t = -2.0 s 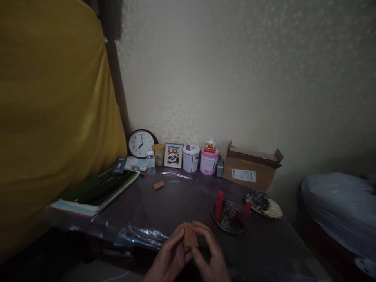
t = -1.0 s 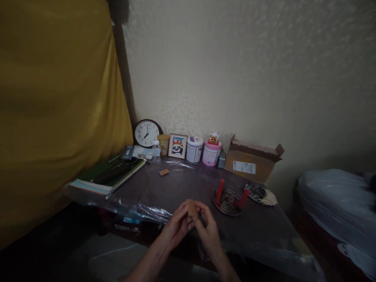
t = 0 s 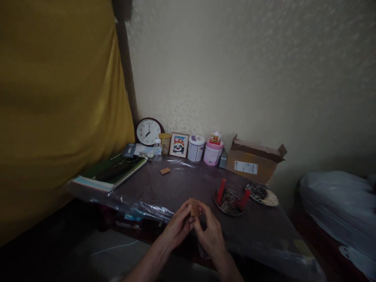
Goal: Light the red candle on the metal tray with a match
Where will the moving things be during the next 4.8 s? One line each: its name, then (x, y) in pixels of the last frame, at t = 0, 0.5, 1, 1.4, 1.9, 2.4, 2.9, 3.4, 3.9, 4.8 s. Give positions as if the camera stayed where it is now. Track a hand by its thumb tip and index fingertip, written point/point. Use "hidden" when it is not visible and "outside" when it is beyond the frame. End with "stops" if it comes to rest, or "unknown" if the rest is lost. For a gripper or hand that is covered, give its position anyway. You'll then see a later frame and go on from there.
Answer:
small brown matchbox: (195, 209) (193, 207) (196, 218) (200, 223) (200, 226) (200, 232) (201, 233) (200, 230) (199, 222) (197, 211)
wooden matchstick: hidden hidden hidden hidden hidden hidden hidden (210, 215) (216, 208) hidden
left hand: (192, 206)/(196, 201) (189, 205)/(194, 202) (193, 212)/(201, 212) (196, 216)/(205, 213) (196, 218)/(206, 216) (198, 222)/(207, 222) (198, 224)/(207, 220) (197, 222)/(205, 214) (195, 217)/(200, 204) (192, 207)/(194, 202)
right hand: (197, 218)/(197, 202) (200, 214)/(199, 204) (212, 207)/(211, 211) (209, 213)/(208, 217) (211, 215)/(206, 216) (211, 223)/(205, 225) (213, 225)/(209, 229) (219, 220)/(214, 217) (216, 214)/(215, 214) (204, 218)/(204, 222)

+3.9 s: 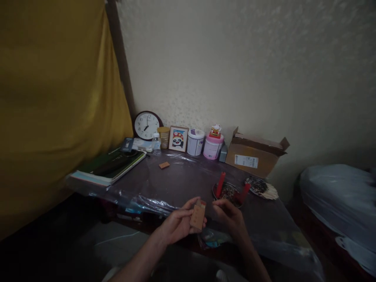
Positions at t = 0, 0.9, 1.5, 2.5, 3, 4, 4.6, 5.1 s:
small brown matchbox: (198, 215) (195, 205) (195, 201) (199, 201) (202, 203) (201, 200) (203, 203) (202, 216)
wooden matchstick: (214, 202) hidden hidden (213, 197) (212, 201) (207, 202) (209, 204) (207, 217)
left hand: (194, 211)/(199, 198) (191, 201)/(192, 196) (190, 198)/(194, 194) (197, 203)/(197, 198) (199, 207)/(200, 199) (198, 204)/(199, 199) (198, 206)/(199, 202) (196, 220)/(197, 215)
right hand: (215, 207)/(214, 208) (202, 212)/(202, 215) (202, 208)/(202, 210) (211, 202)/(216, 193) (216, 201)/(218, 197) (212, 206)/(209, 203) (217, 207)/(213, 204) (213, 224)/(209, 219)

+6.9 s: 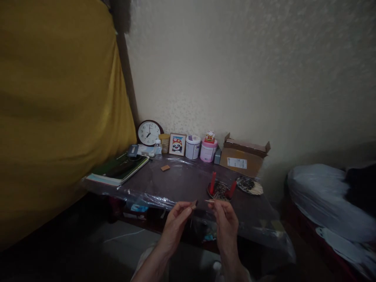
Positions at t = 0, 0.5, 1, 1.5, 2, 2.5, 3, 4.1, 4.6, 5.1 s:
small brown matchbox: (194, 204) (194, 204) (194, 205) (196, 205) (194, 207) (189, 210) (186, 211) stops
wooden matchstick: (209, 201) (206, 204) (211, 198) (203, 206) (210, 200) (215, 197) (216, 195) (214, 194) stops
left hand: (190, 208)/(191, 206) (191, 208)/(191, 205) (190, 208)/(191, 206) (192, 209)/(193, 207) (189, 209)/(191, 207) (185, 211)/(185, 210) (182, 212)/(185, 211) stops
right hand: (215, 204)/(213, 205) (210, 213)/(207, 210) (216, 203)/(215, 203) (209, 212)/(207, 211) (217, 203)/(215, 203) (221, 201)/(219, 201) (222, 199)/(221, 199) (220, 196)/(219, 197) stops

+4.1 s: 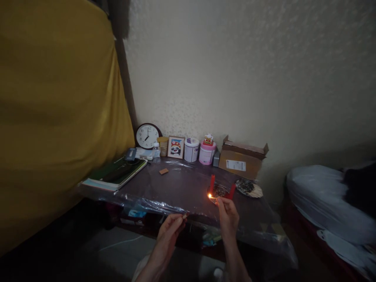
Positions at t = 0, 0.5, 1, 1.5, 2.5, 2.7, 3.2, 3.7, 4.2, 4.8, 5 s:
small brown matchbox: (184, 216) (185, 216) (185, 217) (184, 218) (185, 216) (185, 216) (186, 212) (190, 198) (194, 186) (191, 190) (190, 190)
wooden matchstick: (213, 198) (212, 197) (212, 197) (212, 194) (211, 192) (212, 192) (210, 188) (214, 178) (218, 170) stops
left hand: (181, 219)/(183, 218) (181, 219)/(183, 218) (180, 220)/(182, 218) (179, 220)/(182, 219) (180, 218)/(182, 219) (180, 218)/(182, 218) (183, 214)/(185, 213) (187, 198)/(189, 198) (191, 185)/(193, 185) (188, 189)/(191, 190) (188, 190)/(191, 190)
right hand: (219, 200)/(218, 200) (218, 200)/(217, 200) (216, 199)/(216, 200) (218, 199)/(218, 199) (218, 197)/(216, 198) (218, 196)/(216, 197) (217, 192)/(215, 192) (219, 181)/(218, 182) (223, 173)/(222, 175) (222, 177)/(222, 177) (221, 176)/(222, 177)

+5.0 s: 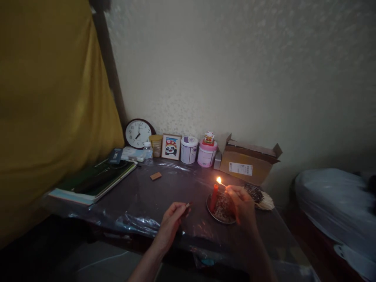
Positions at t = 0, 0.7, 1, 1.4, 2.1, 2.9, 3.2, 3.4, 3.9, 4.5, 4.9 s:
wooden matchstick: (223, 184) (221, 184) (221, 185) (220, 186) (220, 187) (220, 186) (219, 186) (219, 186) (220, 186) (247, 181) (258, 191)
right hand: (228, 189)/(228, 189) (227, 187)/(225, 188) (227, 188)/(224, 189) (226, 189)/(224, 191) (225, 189)/(223, 190) (225, 188)/(222, 190) (225, 188)/(223, 189) (225, 188)/(222, 189) (225, 188)/(223, 189) (255, 185)/(252, 187) (261, 192)/(259, 193)

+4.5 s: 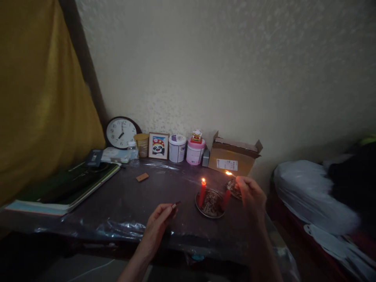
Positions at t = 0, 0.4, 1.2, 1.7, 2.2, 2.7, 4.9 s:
small brown matchbox: (176, 205) (176, 207) (183, 219) (183, 230) (183, 234) (184, 233) hidden
wooden matchstick: (232, 175) (242, 184) hidden hidden hidden hidden hidden
left hand: (170, 207)/(174, 207) (171, 207)/(176, 207) (181, 225)/(181, 219) (182, 236)/(183, 228) (182, 241)/(184, 230) (183, 242)/(184, 231) unknown
right hand: (239, 178)/(236, 180) (245, 184)/(243, 185) (189, 229)/(187, 218) (186, 238)/(185, 228) (185, 241)/(185, 229) (185, 242)/(184, 228) unknown

